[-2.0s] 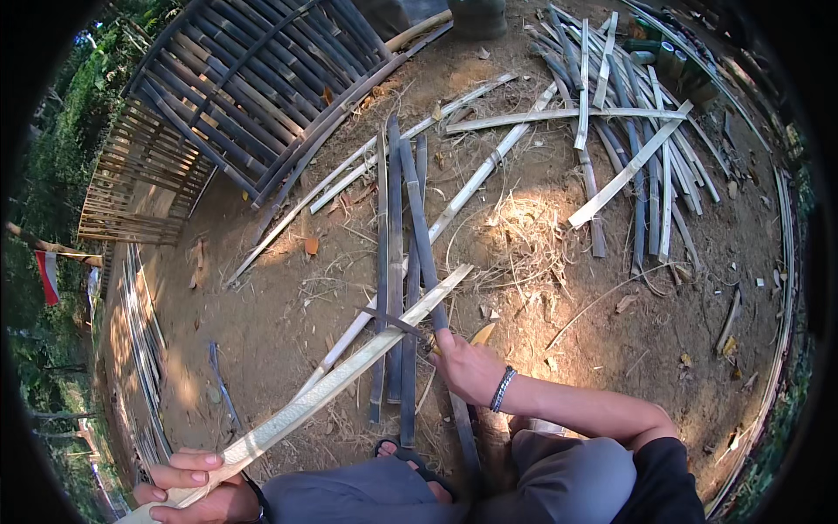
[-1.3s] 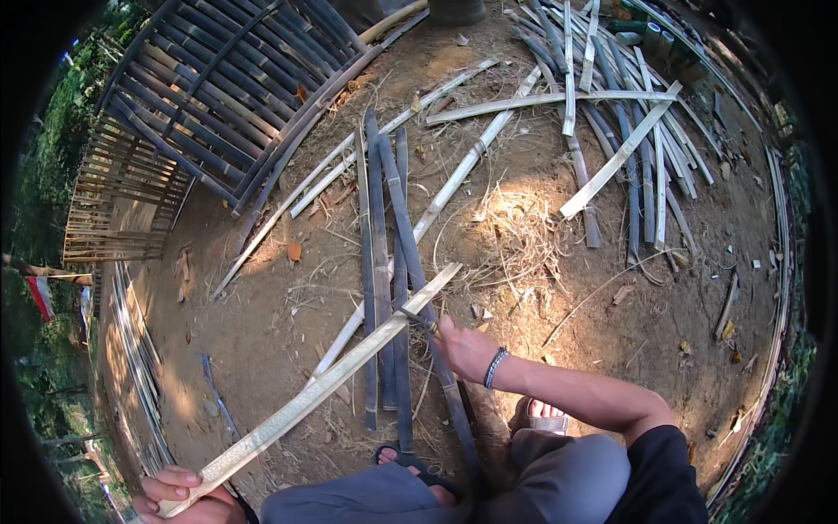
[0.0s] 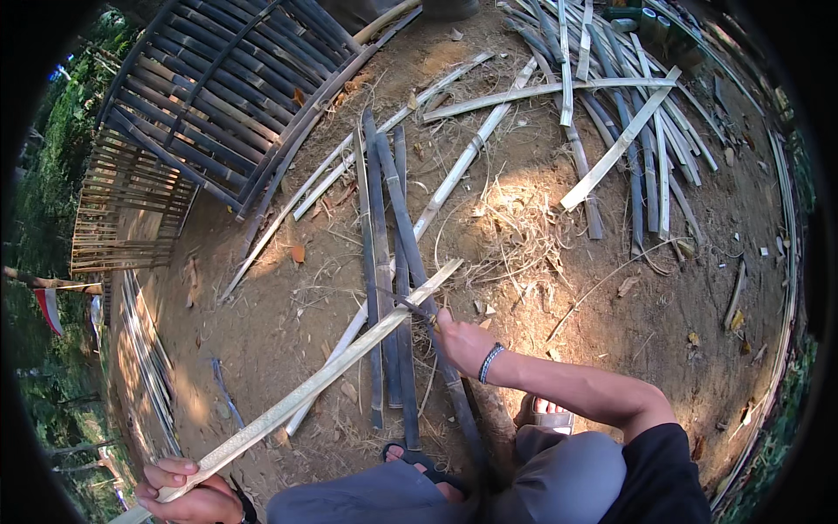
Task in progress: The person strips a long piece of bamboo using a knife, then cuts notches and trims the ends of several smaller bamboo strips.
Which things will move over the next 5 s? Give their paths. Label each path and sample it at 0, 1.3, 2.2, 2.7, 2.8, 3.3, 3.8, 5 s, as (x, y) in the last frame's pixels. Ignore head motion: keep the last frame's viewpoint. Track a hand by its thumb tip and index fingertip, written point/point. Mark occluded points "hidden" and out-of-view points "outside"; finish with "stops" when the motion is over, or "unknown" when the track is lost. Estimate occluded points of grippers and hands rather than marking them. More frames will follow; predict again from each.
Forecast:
knife with yellow handle: (427, 316) (404, 327) (416, 310) (439, 297) (428, 311) (418, 316) (405, 330) (436, 288)
left hand: (143, 494)/(161, 486) (139, 490)/(163, 488) (136, 485)/(157, 481) (133, 482)/(154, 477) (133, 481)/(153, 474) (134, 481)/(154, 474) (133, 482)/(152, 476) (125, 476)/(151, 476)
right hand: (436, 330)/(450, 322) (434, 333)/(437, 326) (437, 338)/(446, 329) (460, 322)/(460, 315) (449, 331)/(448, 323) (438, 329)/(445, 324) (419, 347)/(433, 340) (453, 312)/(464, 307)

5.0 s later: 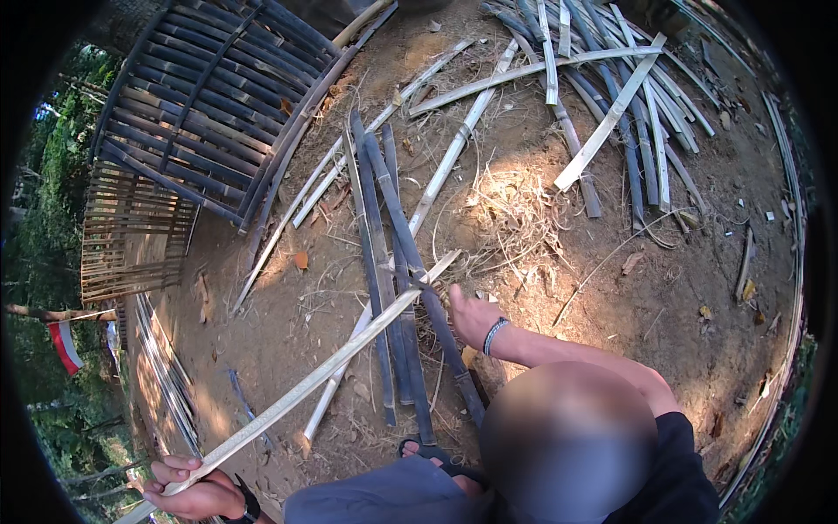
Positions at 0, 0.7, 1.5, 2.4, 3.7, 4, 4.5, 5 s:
knife with yellow handle: (431, 286) (466, 273) (462, 279) (431, 302) (439, 297) (416, 316) (443, 298) (429, 321)
right hand: (450, 308)/(461, 302) (476, 301)/(487, 292) (476, 304)/(488, 300) (447, 312)/(459, 305) (456, 322)/(468, 316) (439, 331)/(451, 322) (468, 316)/(481, 310) (455, 340)/(467, 329)

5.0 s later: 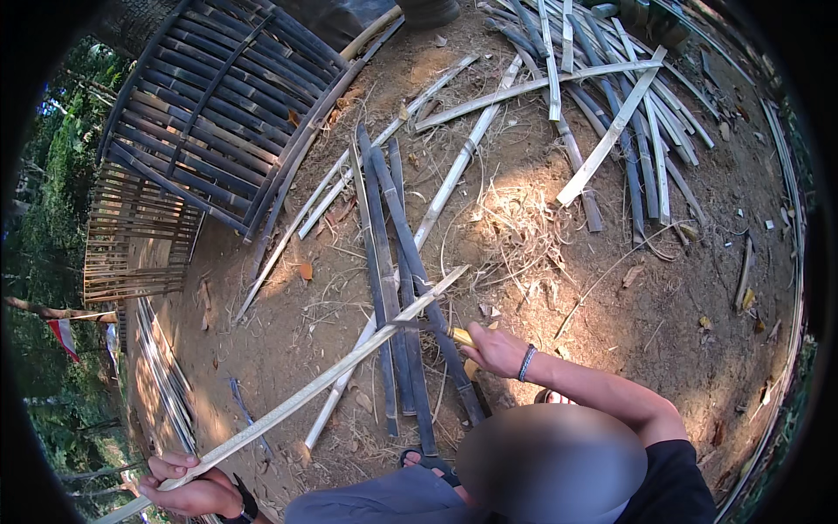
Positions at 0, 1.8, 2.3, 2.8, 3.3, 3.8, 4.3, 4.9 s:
long pale bamboo strip: (301, 397) (308, 397) (299, 403) (295, 424) (336, 429) (346, 421) (367, 425) (346, 406)
knife with yellow handle: (440, 330) (458, 303) (455, 309) (457, 330) (522, 334) (518, 338) (535, 320) (525, 339)
left hand: (140, 483)/(162, 479) (143, 488)/(166, 486) (133, 500)/(154, 495) outside/(127, 522) (126, 490)/(154, 490) (138, 468)/(179, 482) (136, 502)/(184, 506) (123, 445)/(162, 464)
right hand: (465, 350)/(477, 339) (473, 327)/(489, 322) (473, 339)/(489, 334) (476, 357)/(490, 344) (531, 355)/(546, 352) (527, 359)/(538, 350) (538, 346)/(550, 346) (530, 360)/(545, 366)

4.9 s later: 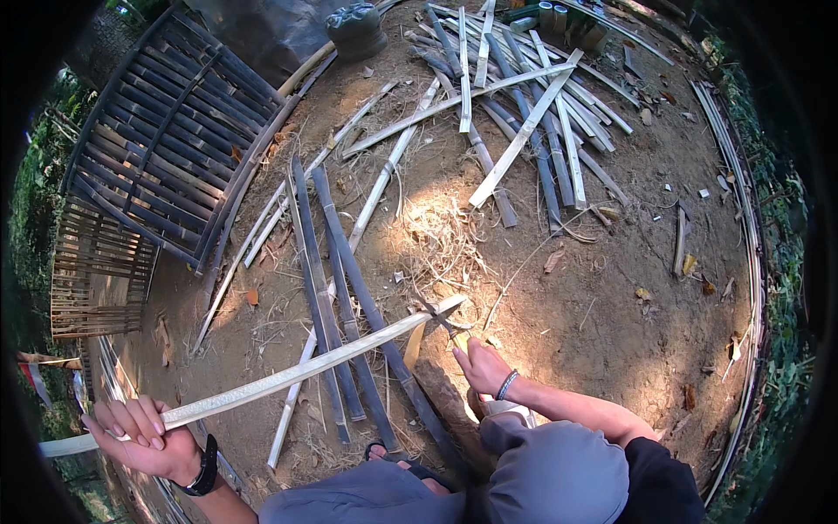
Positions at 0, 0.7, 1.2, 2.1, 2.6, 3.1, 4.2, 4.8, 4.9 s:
long pale bamboo strip: (272, 383) (285, 354) (285, 358) (286, 363) (287, 355) (286, 352) (283, 355) (288, 351) (293, 351)
knife with yellow handle: (448, 329) (419, 327) (432, 321) (459, 292) (431, 313) (413, 329) (416, 323) (470, 277) (446, 301)
left hand: (88, 416)/(119, 433) (102, 391)/(136, 411) (105, 401)/(140, 415) (101, 404)/(135, 419) (103, 398)/(136, 415) (104, 393)/(135, 409) stops
right hand: (455, 348)/(474, 353) (438, 352)/(442, 333) (456, 333)/(464, 325) (462, 321)/(475, 318) (445, 325)/(459, 328) (438, 334)/(451, 328) (440, 337)/(448, 334) (470, 300)/(481, 301) (453, 320)/(468, 321)

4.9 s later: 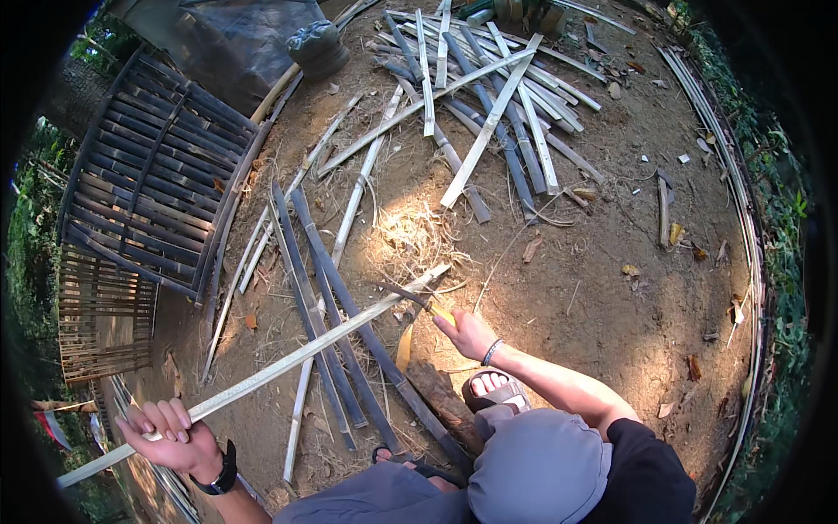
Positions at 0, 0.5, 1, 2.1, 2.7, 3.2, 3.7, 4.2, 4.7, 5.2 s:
long pale bamboo strip: (278, 368) (272, 370) (277, 366) (262, 394) (162, 316) (226, 368) hidden hidden hidden (251, 325)
knife with yellow handle: (426, 304) (403, 325) (450, 279) (407, 326) (445, 291) (444, 287) (458, 281) (465, 295) (467, 296) (461, 301)
left hand: (116, 420)/(144, 431) (117, 421)/(144, 430) (118, 418)/(146, 429) (99, 451)/(125, 444) unknown
right hand: (433, 322)/(450, 320) (429, 332)/(443, 328) (460, 310)/(468, 309) (427, 342)/(438, 334) (454, 309)/(468, 301) (458, 312)/(471, 309) (476, 305)/(489, 304) (481, 314)/(494, 317) (479, 314)/(491, 319) (480, 323)/(491, 327)

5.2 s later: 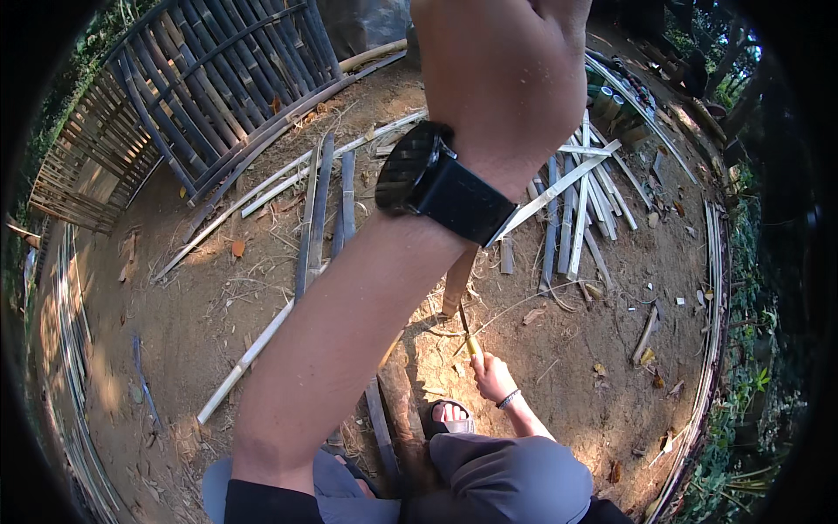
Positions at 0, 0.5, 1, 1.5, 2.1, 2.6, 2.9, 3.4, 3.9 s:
long pale bamboo strip: (458, 271) (467, 286) (475, 299) (471, 297) hidden hidden hidden hidden hidden
knife with yellow handle: (467, 334) (474, 342) (484, 330) (484, 334) (488, 323) (507, 320) (479, 341) (486, 343) (488, 330)

